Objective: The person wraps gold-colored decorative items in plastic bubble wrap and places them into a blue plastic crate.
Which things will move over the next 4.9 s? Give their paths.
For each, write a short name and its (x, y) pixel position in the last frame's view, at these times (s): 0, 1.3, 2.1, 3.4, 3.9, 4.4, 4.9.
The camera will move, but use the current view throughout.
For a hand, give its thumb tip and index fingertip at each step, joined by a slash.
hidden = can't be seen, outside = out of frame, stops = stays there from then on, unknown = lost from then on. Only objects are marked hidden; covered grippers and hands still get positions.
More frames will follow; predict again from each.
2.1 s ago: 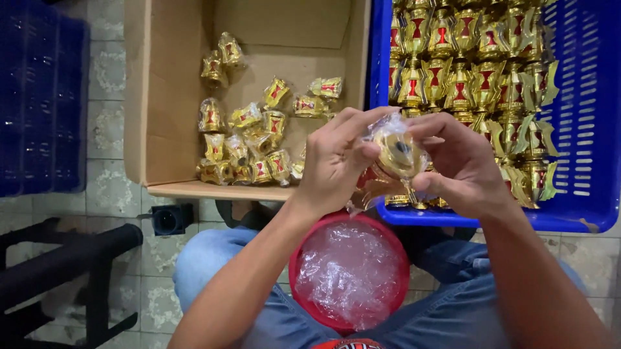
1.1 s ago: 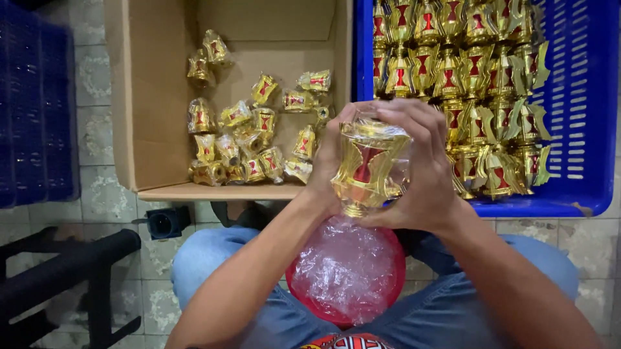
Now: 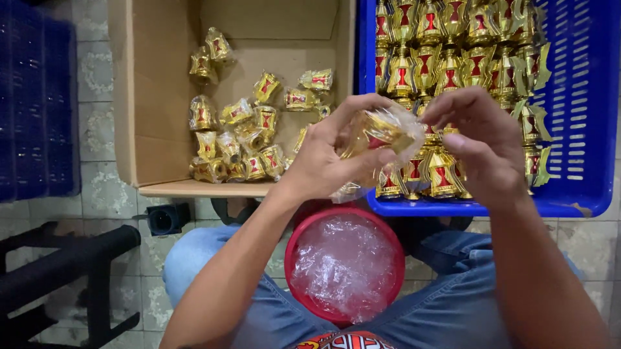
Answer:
gold trophy ornament with red panels: (374, 139) (331, 134) (343, 158) (363, 165) (378, 148) (374, 157) (383, 145)
clear plastic bag: (388, 136) (371, 129) (391, 153) (398, 164) (408, 145) (412, 156) (418, 146)
left hand: (391, 154)/(387, 103) (342, 145)/(335, 89) (345, 173)/(346, 131) (358, 136)/(364, 145) (365, 147)/(370, 114) (354, 130)/(365, 128) (356, 143)/(368, 105)
right hand: (440, 141)/(431, 120) (428, 147)/(426, 138) (450, 159)/(426, 159) (406, 173)/(400, 168) (421, 152)/(403, 133) (420, 159)/(414, 141) (435, 149)/(419, 138)

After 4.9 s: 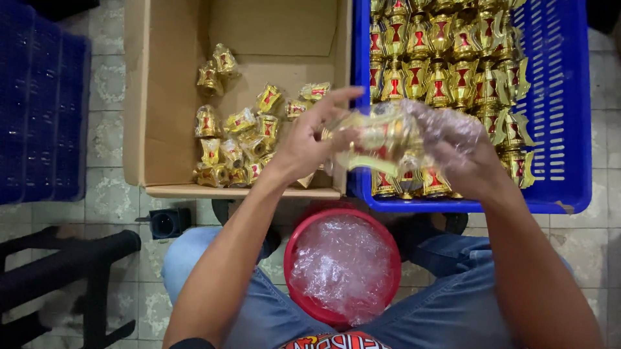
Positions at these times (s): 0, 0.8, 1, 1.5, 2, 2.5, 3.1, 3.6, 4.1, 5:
gold trophy ornament with red panels: (376, 138) (378, 144) (379, 137) (380, 135) (378, 143) (373, 131) (383, 123) (382, 130) (352, 122) (350, 118)
clear plastic bag: (408, 138) (413, 148) (416, 140) (413, 135) (403, 144) (399, 135) (398, 126) (405, 130) (373, 126) (373, 126)
left hand: (352, 129)/(363, 101) (350, 105)/(352, 113) (347, 108)/(358, 106) (355, 115)/(370, 103) (355, 112)/(371, 108) (337, 100)/(341, 106) (319, 80)/(326, 81) (353, 118)/(352, 110) (302, 79)/(313, 102) (294, 78)/(311, 99)
right hand: (424, 142)/(409, 133) (418, 168)/(412, 118) (428, 148)/(419, 112) (424, 147)/(419, 122) (394, 169)/(409, 129) (384, 157)/(407, 124) (396, 149)/(427, 113) (414, 142)/(411, 151) (403, 163)/(382, 171) (411, 148)/(392, 132)

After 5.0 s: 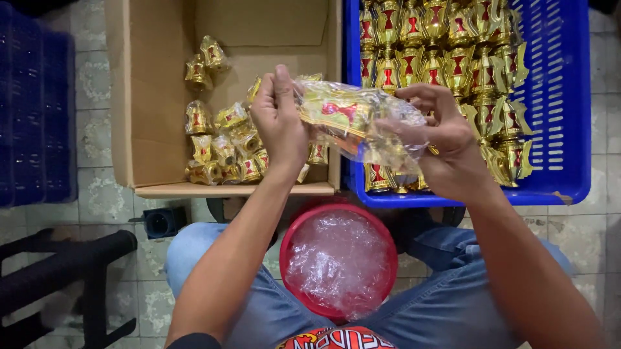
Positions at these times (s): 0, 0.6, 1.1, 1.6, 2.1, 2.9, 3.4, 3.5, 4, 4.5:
gold trophy ornament with red panels: (340, 113) (347, 123) (338, 114) (345, 117) (350, 119) (366, 120) (473, 87) (513, 87) (560, 147) (513, 160)
clear plastic bag: (364, 121) (368, 129) (357, 121) (367, 127) (368, 129) (358, 111) (304, 108) (305, 112) (316, 136) (330, 134)
left hand: (278, 72)/(298, 94) (295, 73)/(310, 100) (274, 69)/(296, 94) (287, 73)/(306, 95) (293, 70)/(308, 93) (280, 56)/(302, 71) (228, 49)/(248, 81) (234, 50)/(255, 76) (268, 69)/(274, 105) (296, 69)/(297, 102)
right hand: (404, 143)/(383, 127) (396, 136)/(387, 117) (392, 154)/(373, 126) (381, 158)/(388, 104) (363, 150)/(385, 113) (385, 153)/(407, 110) (505, 110)/(501, 62) (541, 97)/(544, 59) (541, 145)/(574, 124) (495, 145)/(513, 127)

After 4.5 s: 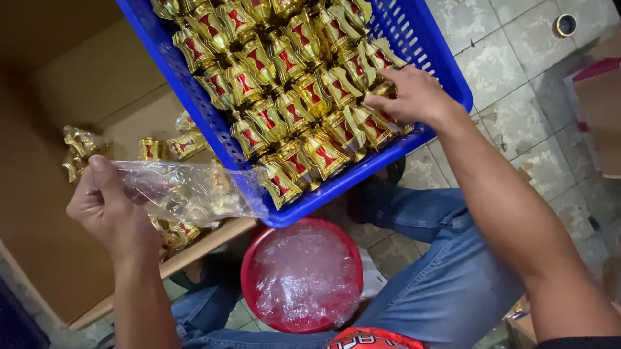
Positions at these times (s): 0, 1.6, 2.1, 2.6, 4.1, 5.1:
gold trophy ornament with red panels: (393, 102) hidden hidden hidden hidden (386, 117)
clear plastic bag: (189, 190) (295, 271) hidden hidden hidden hidden
left hand: (94, 159)/(127, 184) (319, 298)/(332, 270) (315, 259)/(326, 245) (323, 282)/(326, 276) (229, 272)/(225, 272) (166, 191)/(141, 162)

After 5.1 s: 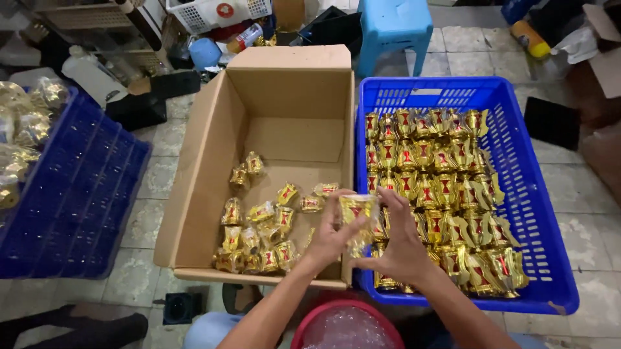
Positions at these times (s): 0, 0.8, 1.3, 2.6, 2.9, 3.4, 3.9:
gold trophy ornament in clear plastic: (359, 217) (351, 218) (354, 215) (362, 215) (363, 225) (352, 216) (348, 210)
left hand: (365, 218)/(356, 196) (366, 243)/(342, 195) (361, 236)/(340, 195) (359, 234)/(369, 200) (357, 240)/(370, 209) (352, 236)/(363, 199) (349, 227)/(350, 196)
right hand: (348, 265)/(379, 190) (340, 262)/(360, 192) (355, 237)/(375, 211) (365, 242)/(372, 245) (374, 259)/(381, 263) (394, 223)/(392, 227) (420, 210)/(422, 193)

